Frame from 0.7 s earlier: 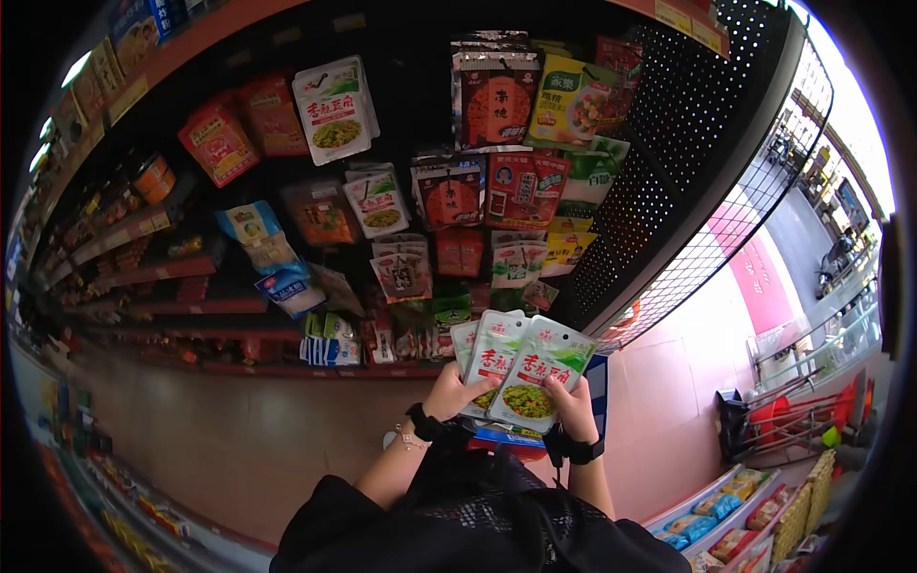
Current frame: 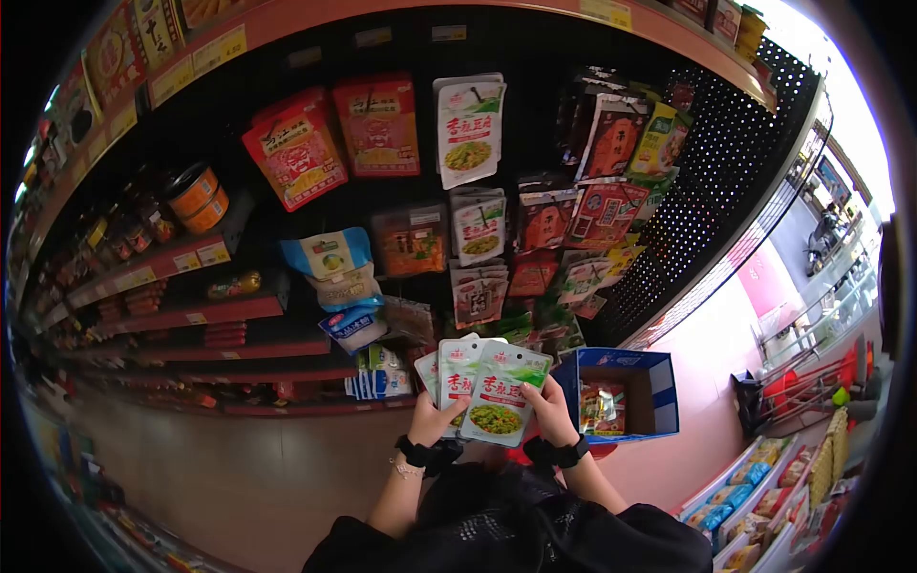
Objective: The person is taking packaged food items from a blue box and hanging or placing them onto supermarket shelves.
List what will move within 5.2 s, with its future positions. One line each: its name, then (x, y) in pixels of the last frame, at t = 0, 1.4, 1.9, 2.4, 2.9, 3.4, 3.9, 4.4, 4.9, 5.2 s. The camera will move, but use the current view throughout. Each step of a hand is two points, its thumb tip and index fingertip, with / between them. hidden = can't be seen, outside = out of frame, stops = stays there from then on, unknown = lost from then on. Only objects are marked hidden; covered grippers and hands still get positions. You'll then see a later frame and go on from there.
white and green pickled bean packet: (503, 393) (494, 161) (485, 153) (481, 130) stops
white and green pickled bean packet: (458, 381) (408, 305) (389, 308) (401, 316) (443, 368) (490, 373) (518, 283) (496, 254) (491, 221) (489, 227)
small stack of white and green bean packets: (430, 375) (367, 312) (350, 319) (358, 316) (402, 356) (431, 377) (419, 363) (430, 352) (433, 354) (450, 352)
left hand: (466, 394)/(464, 381) (402, 322)/(396, 311) (386, 325)/(380, 313) (398, 333)/(390, 318) (429, 378)/(430, 366) (440, 394)/(441, 382) (424, 372)/(420, 356) (433, 359)/(428, 343) (437, 361)/(432, 348) (453, 358)/(451, 346)
right hand: (524, 380)/(519, 368) (524, 152)/(532, 131) (509, 134)/(510, 125) (476, 221)/(485, 196) (451, 365)/(447, 358) (500, 365)/(494, 355) (531, 275)/(524, 270) (502, 239)/(494, 242) (499, 229)/(500, 228) (505, 289)/(503, 289)

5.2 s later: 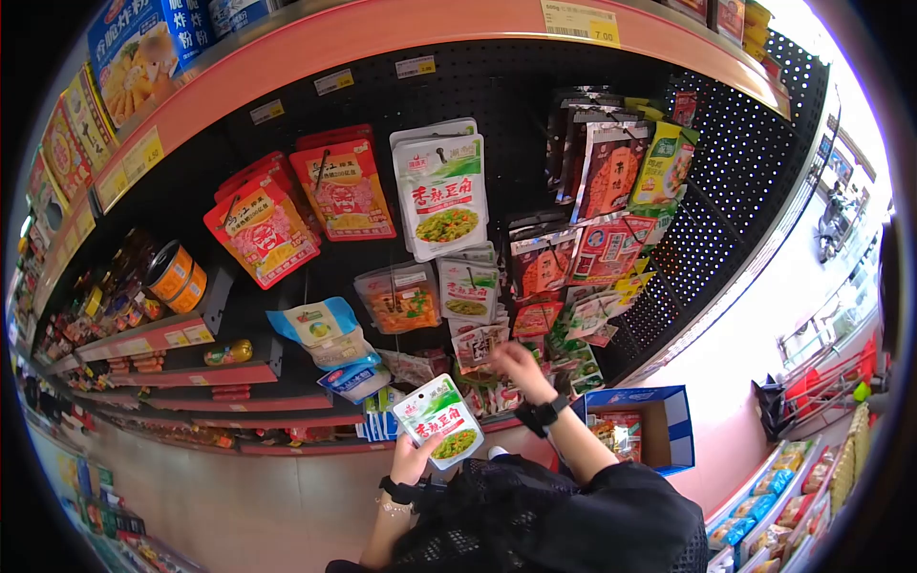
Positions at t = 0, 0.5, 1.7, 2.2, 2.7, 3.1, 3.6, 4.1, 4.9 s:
small stack of white and green bean packets: (437, 423) (471, 373) (450, 218) (452, 200) stops
left hand: (440, 430)/(438, 416) (467, 385)/(425, 338) (438, 233)/(420, 182) (449, 297)/(433, 257) (493, 393)/(496, 385) (468, 435)/(473, 434) (476, 436)/(481, 436) (558, 464)/(559, 460) (583, 462)/(579, 451)
right hand: (495, 352)/(494, 350) (497, 392)/(492, 389) (488, 240)/(475, 238) (570, 385)/(566, 388) (605, 470)/(611, 467) (600, 473)/(603, 471) (602, 471)/(608, 473) (607, 475)/(611, 476) (670, 458)/(671, 458)

